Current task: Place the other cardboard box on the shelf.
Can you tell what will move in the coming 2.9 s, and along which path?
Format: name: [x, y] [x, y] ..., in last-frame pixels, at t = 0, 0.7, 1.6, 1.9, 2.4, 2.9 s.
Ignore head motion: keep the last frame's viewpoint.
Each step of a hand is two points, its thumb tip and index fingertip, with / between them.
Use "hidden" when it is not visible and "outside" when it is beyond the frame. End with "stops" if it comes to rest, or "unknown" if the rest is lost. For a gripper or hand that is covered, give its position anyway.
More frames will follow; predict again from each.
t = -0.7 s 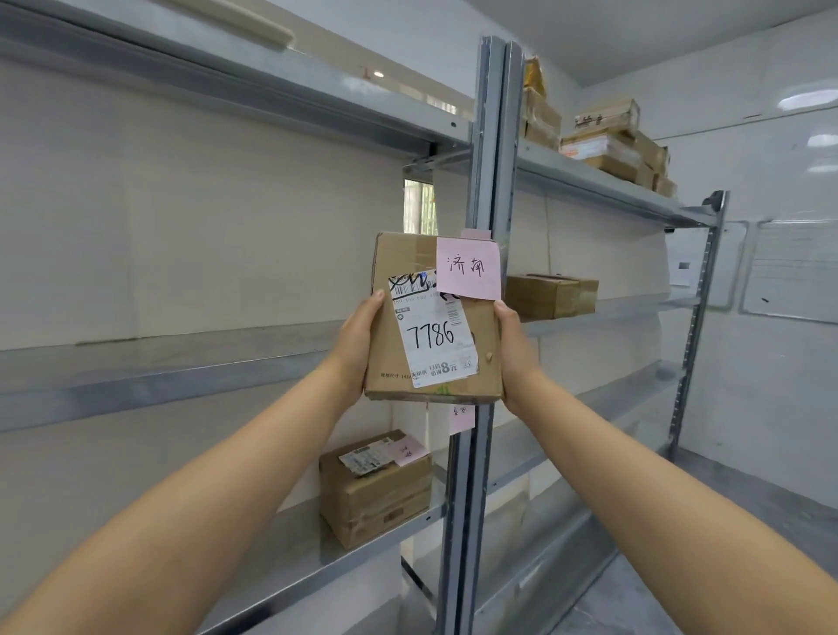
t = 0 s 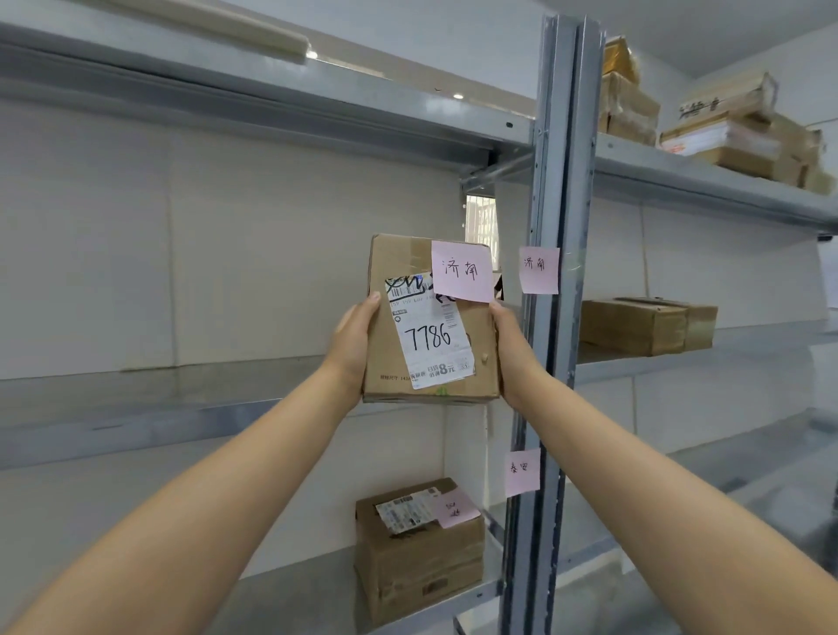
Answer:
cardboard box labeled 7786: [432, 318] [402, 299] [410, 324] [411, 329] [419, 339] [419, 343]
left hand: [379, 298]/[396, 306] [352, 287]/[365, 292] [345, 286]/[345, 283] [359, 303]/[377, 316] [376, 315]/[389, 326] [377, 308]/[388, 317]
right hand: [488, 304]/[455, 316] [466, 295]/[437, 305] [458, 311]/[445, 320] [457, 298]/[436, 318] [467, 301]/[446, 318] [462, 313]/[451, 328]

